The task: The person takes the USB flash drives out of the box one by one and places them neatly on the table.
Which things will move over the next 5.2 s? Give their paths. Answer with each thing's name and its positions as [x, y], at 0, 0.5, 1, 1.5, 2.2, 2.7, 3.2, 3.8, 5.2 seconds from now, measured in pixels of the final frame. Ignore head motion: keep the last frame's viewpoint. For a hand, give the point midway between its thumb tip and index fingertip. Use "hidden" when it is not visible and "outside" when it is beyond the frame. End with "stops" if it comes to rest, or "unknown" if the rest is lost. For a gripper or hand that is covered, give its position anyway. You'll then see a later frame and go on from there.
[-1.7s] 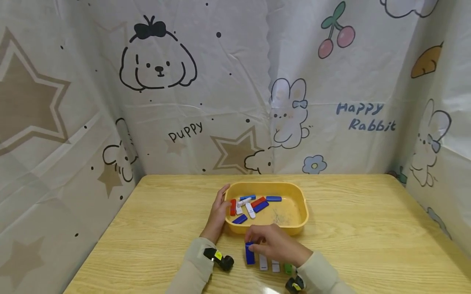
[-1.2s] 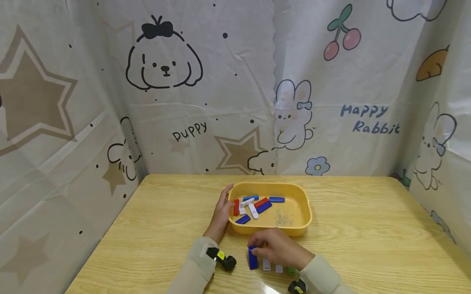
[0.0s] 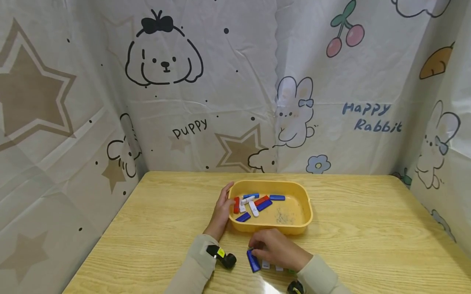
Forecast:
white rectangular USB flash drive: [248, 199] [248, 199] [248, 199] [248, 199] [248, 199] [248, 199] [247, 202] [249, 205] [282, 220]
right hand: [244, 248] [246, 255] [244, 252] [244, 236] [251, 210] [241, 198] [242, 199] [242, 203] [275, 220]

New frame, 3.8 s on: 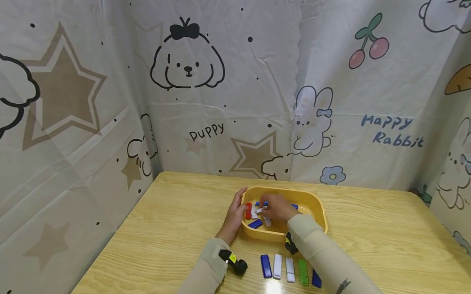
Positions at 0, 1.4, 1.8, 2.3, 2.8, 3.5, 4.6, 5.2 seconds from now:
white rectangular USB flash drive: [261, 211] [297, 229] [319, 246] [335, 257] [339, 263] [337, 273] [338, 278] [335, 278]
right hand: [255, 208] [290, 228] [311, 243] [319, 247] [325, 250] [324, 259] [323, 260] [321, 261]

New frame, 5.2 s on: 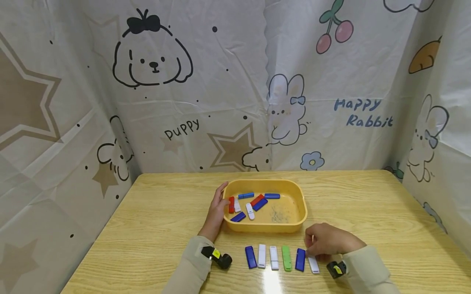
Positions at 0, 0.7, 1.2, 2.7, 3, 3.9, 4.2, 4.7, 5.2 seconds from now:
right hand: [301, 248] [299, 246] [298, 241] [247, 208] [242, 206] [241, 211] stops

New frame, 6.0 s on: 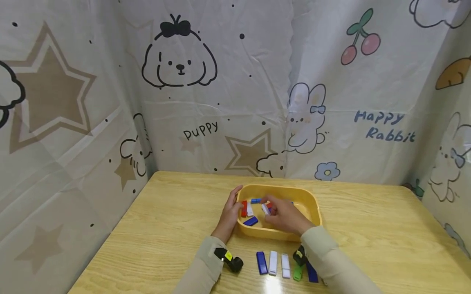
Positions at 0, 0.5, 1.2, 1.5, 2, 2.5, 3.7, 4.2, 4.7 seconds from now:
white rounded USB flash drive: [266, 210] [290, 216] [325, 243] [334, 250] [334, 257] [338, 265] [340, 273] stops
right hand: [257, 208] [280, 214] [314, 241] [323, 247] [322, 250] [323, 256] [324, 257] [324, 257] [324, 250]

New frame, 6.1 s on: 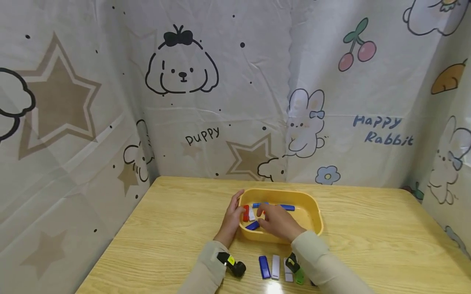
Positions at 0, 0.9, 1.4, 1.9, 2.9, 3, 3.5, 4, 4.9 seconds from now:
dark blue USB flash drive: [253, 226] [252, 225] [251, 227] [252, 225] [252, 220] [252, 220] [255, 216] [256, 218] [267, 277]
right hand: [252, 216] [250, 221] [251, 223] [252, 224] [251, 219] [251, 217] [251, 212] [251, 212] [258, 263]

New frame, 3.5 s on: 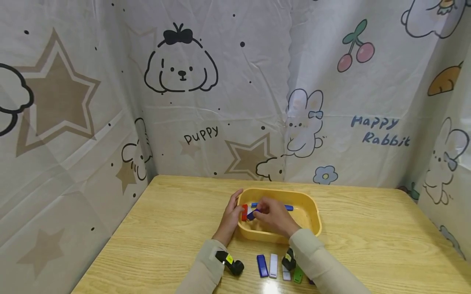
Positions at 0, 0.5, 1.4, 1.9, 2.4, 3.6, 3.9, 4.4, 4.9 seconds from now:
dark blue USB flash drive: [253, 215] [255, 217] [265, 276] [267, 284] [265, 290] [265, 293] stops
right hand: [250, 211] [250, 211] [256, 261] [258, 268] [258, 282] [252, 292] stops

